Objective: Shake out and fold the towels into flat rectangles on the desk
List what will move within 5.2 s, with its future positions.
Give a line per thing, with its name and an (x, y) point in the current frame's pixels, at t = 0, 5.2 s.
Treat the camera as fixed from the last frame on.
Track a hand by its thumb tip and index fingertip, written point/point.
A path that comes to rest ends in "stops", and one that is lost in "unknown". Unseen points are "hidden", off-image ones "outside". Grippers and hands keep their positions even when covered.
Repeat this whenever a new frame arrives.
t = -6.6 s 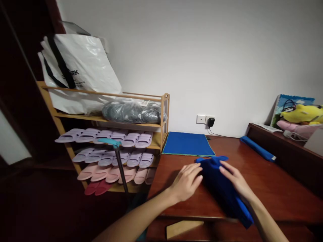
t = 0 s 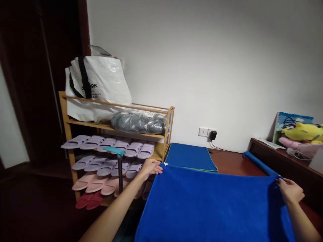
royal blue towel: (215, 208) (208, 165)
left hand: (163, 161)/(160, 165) (170, 131)/(171, 132)
right hand: (280, 177)/(281, 180) (252, 140)/(251, 136)

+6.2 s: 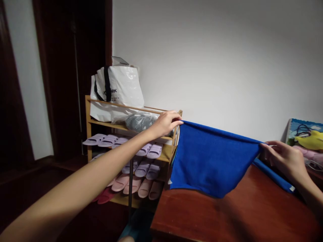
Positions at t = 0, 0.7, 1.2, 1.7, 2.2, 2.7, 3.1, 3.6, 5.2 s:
royal blue towel: (211, 159) (223, 201) (206, 203) (197, 198) (198, 195) (199, 202) (205, 225) (206, 226) (208, 177)
blue towel with green trim: hidden hidden (197, 155) (197, 155) (197, 155) (197, 155) (200, 172) (204, 180) (204, 180)
left hand: (182, 122)/(182, 124) (167, 147)/(164, 153) (178, 156)/(177, 159) (178, 163)/(177, 166) (187, 159)/(187, 154) (192, 174)/(190, 167) (194, 209)/(192, 191) (184, 197)/(184, 192) (192, 138)/(190, 137)

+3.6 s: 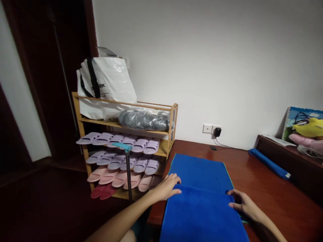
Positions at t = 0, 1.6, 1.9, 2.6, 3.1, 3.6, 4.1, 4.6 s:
royal blue towel: (203, 216) (204, 169) (202, 189) (198, 187) (199, 187) (199, 176) (199, 173) (196, 158)
blue towel with green trim: (200, 172) (200, 172) (200, 172) (200, 172) (221, 178) (222, 176) (224, 178) (219, 164)
left hand: (181, 191)/(181, 185) (187, 131)/(186, 131) (193, 160)/(191, 155) (193, 161)/(190, 155) (195, 168)/(193, 162) (199, 171)/(199, 161) (199, 178)/(198, 169) (193, 166)/(192, 160)

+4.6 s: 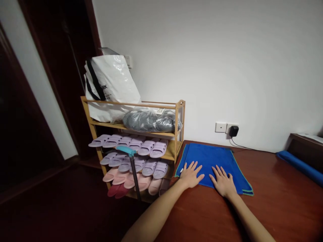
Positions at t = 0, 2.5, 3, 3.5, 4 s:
blue towel with green trim: (241, 176) (240, 170) stops
rolled lighter blue towel: (301, 166) hidden outside outside outside
left hand: (205, 175)/(203, 166) (203, 167)/(202, 159) (216, 188)/(221, 179) outside/(241, 232) (195, 221)/(203, 205)

